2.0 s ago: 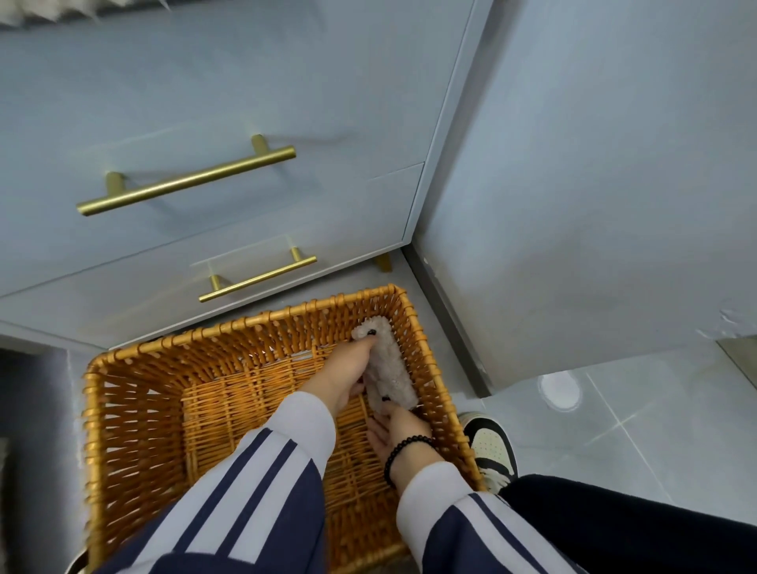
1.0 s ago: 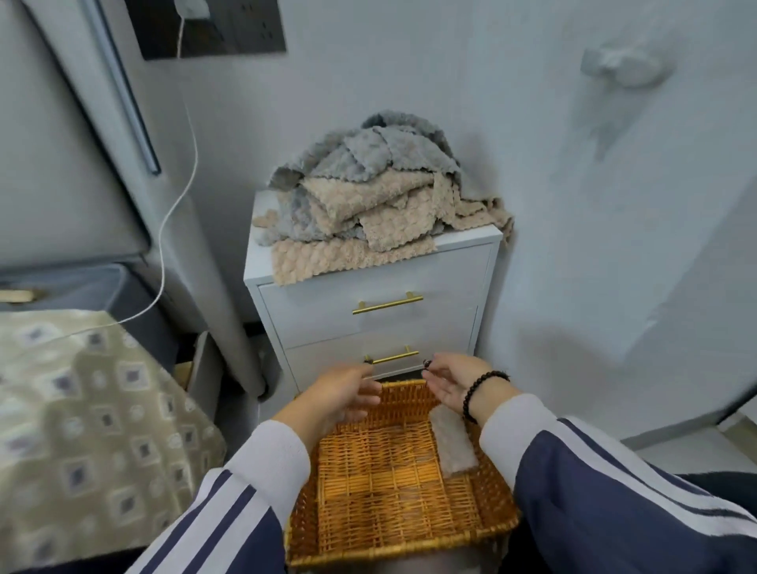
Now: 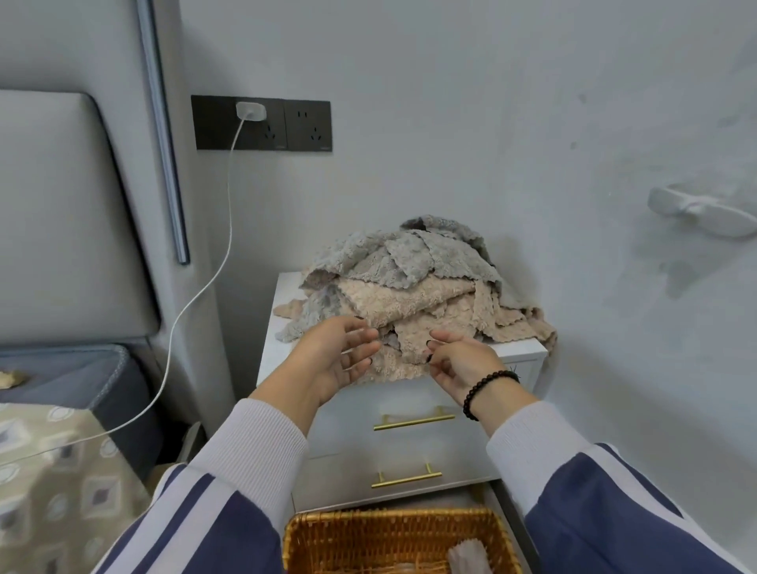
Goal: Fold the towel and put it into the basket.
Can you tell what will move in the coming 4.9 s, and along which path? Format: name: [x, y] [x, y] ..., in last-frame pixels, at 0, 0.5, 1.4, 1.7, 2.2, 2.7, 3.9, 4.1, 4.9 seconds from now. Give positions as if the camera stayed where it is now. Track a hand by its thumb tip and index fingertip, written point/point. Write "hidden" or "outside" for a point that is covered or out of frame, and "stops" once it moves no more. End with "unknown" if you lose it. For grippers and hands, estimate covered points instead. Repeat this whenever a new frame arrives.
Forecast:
grey textured towel: [447, 246] [447, 246] [447, 246] [447, 246] [447, 246] [464, 252] outside outside [426, 493]
left hand: [363, 326]/[372, 328] [402, 321]/[404, 321] [445, 304]/[450, 277] [443, 315]/[434, 273] [437, 322]/[416, 256] [433, 321]/[428, 274] [425, 430]/[449, 438] [395, 418]/[409, 461] [333, 376]/[338, 383]
right hand: [431, 366]/[427, 339] [451, 338]/[456, 342] [510, 322]/[509, 314] [490, 301]/[467, 284] [436, 311]/[442, 270] [506, 273]/[504, 265] [434, 477]/[422, 382] [412, 502]/[414, 470] [557, 435]/[551, 431]

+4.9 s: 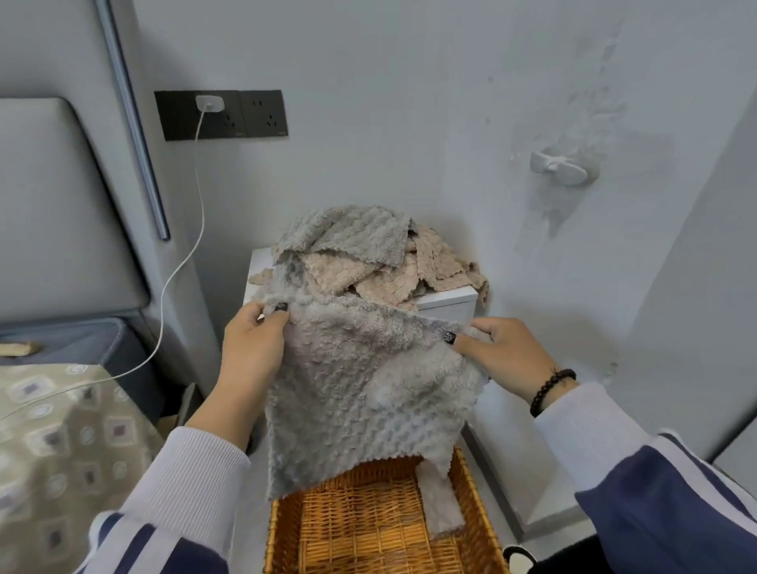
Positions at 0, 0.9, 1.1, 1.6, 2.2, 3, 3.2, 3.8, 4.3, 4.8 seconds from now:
grey textured towel: [367, 391] [367, 418] [383, 440] [394, 432] [405, 428] [368, 390] [389, 384] [414, 404] [374, 427] [325, 367]
left hand: [287, 306]/[292, 312] [352, 345]/[366, 339] [355, 345]/[366, 337] [360, 359]/[373, 346] [374, 366]/[389, 338] [342, 352]/[350, 309] [339, 352]/[344, 309] [374, 371]/[375, 329] [362, 335]/[366, 340] [241, 292]/[249, 294]
right hand: [448, 334]/[451, 336] [394, 379]/[398, 387] [379, 366]/[402, 377] [378, 359]/[374, 355] [388, 353]/[402, 353] [418, 362]/[431, 375] [422, 339]/[433, 336] [396, 359]/[403, 322] [374, 392]/[376, 356] [394, 377]/[396, 373]

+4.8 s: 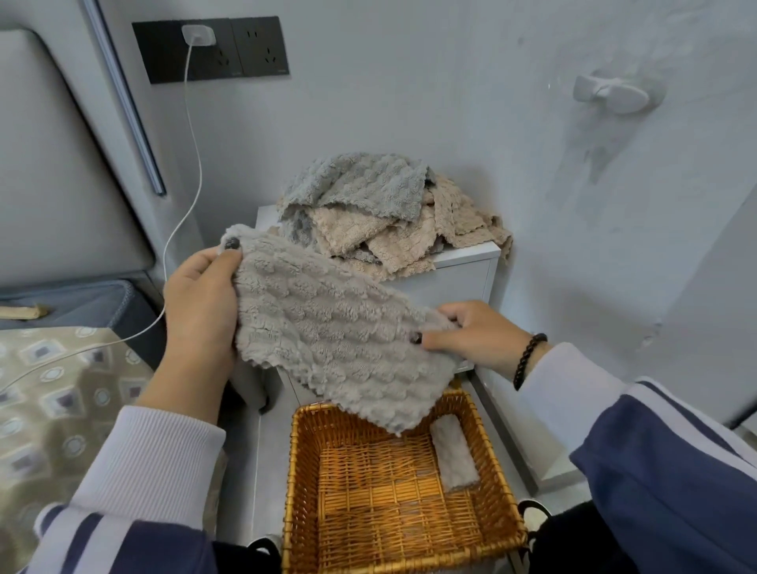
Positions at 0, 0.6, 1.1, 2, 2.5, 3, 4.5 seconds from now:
grey textured towel: [337, 329] [369, 323] [361, 325] [398, 353] [409, 363] [410, 360] [400, 321]
left hand: [241, 248]/[249, 250] [269, 285]/[277, 294] [260, 292]/[270, 288] [369, 294]/[387, 300] [383, 306]/[400, 307] [388, 315]/[408, 308] [366, 299]/[365, 275]
right hand: [412, 339]/[413, 335] [452, 300]/[448, 293] [445, 298]/[444, 293] [394, 305]/[397, 287] [407, 307]/[401, 291] [419, 299]/[418, 291] [414, 303]/[415, 297]

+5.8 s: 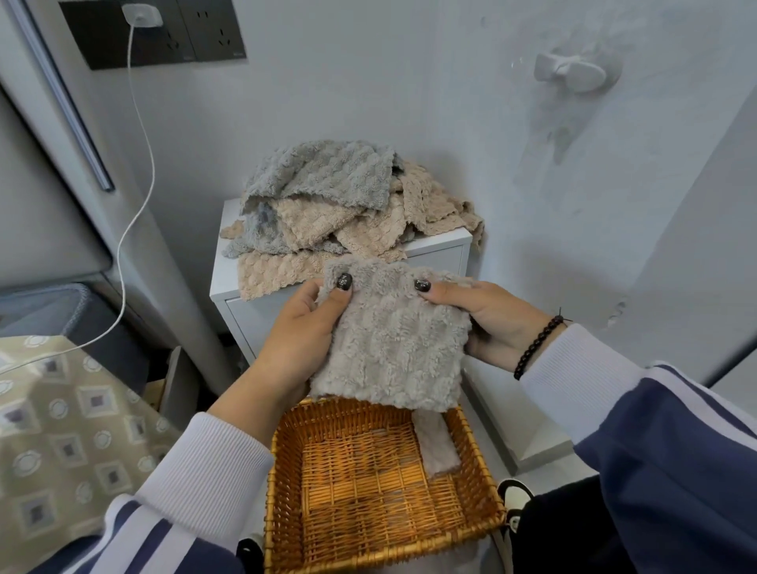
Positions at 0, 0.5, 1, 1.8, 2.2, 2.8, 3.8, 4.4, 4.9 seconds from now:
grey textured towel: [393, 336] [375, 329] [356, 322] [343, 320] [350, 335] [364, 370] [391, 413] [385, 424] [394, 429]
left hand: [350, 286]/[359, 281] [316, 275]/[320, 276] [306, 307]/[322, 314] [279, 345]/[305, 294] [276, 349]/[290, 323] [327, 379]/[323, 350] [370, 411]/[362, 395] [369, 425]/[361, 412] [371, 417]/[382, 419]
right hand: [419, 301]/[405, 299] [399, 319]/[383, 310] [380, 309]/[365, 302] [391, 337]/[354, 302] [406, 333]/[371, 304] [397, 377]/[396, 347] [404, 440]/[400, 425] [400, 451]/[391, 443] [403, 452]/[396, 444]

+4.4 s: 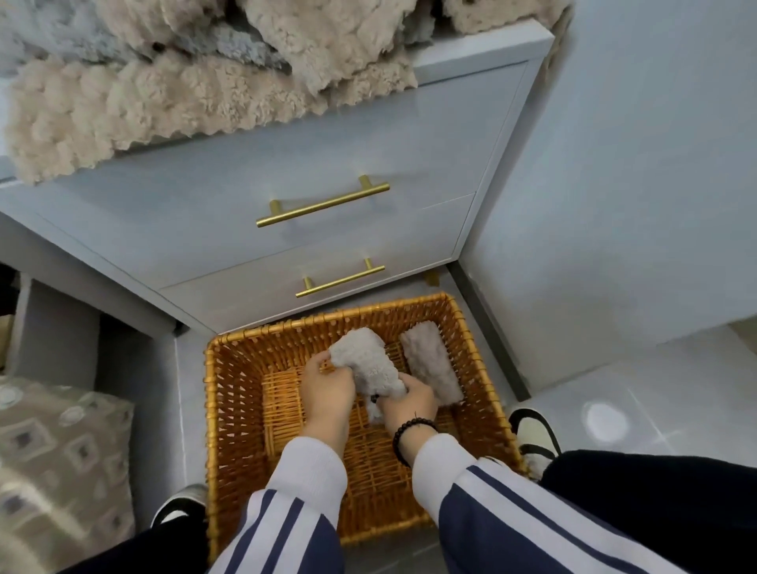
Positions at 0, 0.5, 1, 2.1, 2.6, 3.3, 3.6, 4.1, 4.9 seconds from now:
grey textured towel: [368, 366] [378, 366] [408, 378] [411, 369] [404, 359] stops
beige textured towel: [503, 12] [503, 12] [503, 12] [503, 12] [503, 12] [503, 12] [503, 12] [503, 12] outside
left hand: [345, 365]/[333, 347] [348, 348]/[363, 348] [371, 339]/[392, 349] unknown
right hand: [389, 397]/[376, 392] [390, 389]/[382, 379] [410, 410]/[425, 406] [401, 412]/[407, 409] [386, 429]/[388, 422] [374, 331]/[360, 314] [332, 253]/[294, 214] [426, 85]/[423, 60] outside

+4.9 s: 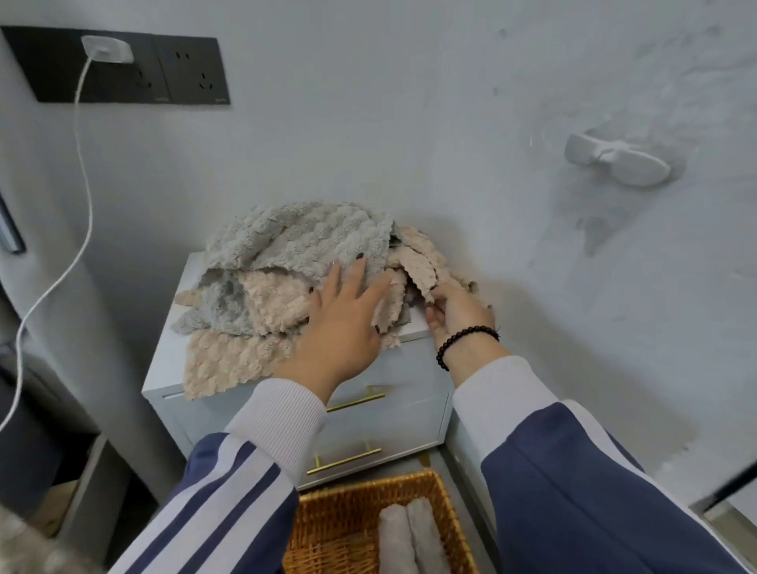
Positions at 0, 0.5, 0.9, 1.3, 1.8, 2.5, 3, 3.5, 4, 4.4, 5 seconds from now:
beige textured towel: [426, 264] [439, 294] [429, 308] [436, 320] [435, 423] outside [354, 552] [461, 551] [394, 564] outside outside
left hand: [364, 322]/[385, 268] [398, 321]/[407, 285] [394, 315]/[404, 304] [399, 302]/[404, 298] [388, 334]/[381, 361] [237, 482]/[208, 467] [310, 555]/[288, 542] [296, 519]/[284, 466] [236, 451]/[263, 469] [260, 454]/[289, 470] [257, 473]/[290, 488]
right hand: [427, 295]/[436, 283] [414, 332]/[407, 325] [431, 328]/[440, 308] [476, 288]/[473, 286] [468, 331]/[452, 296] [297, 419]/[287, 428] [463, 369]/[453, 376] [571, 392]/[576, 394] [521, 411]/[556, 455] [432, 459]/[394, 464] [335, 482]/[330, 490]

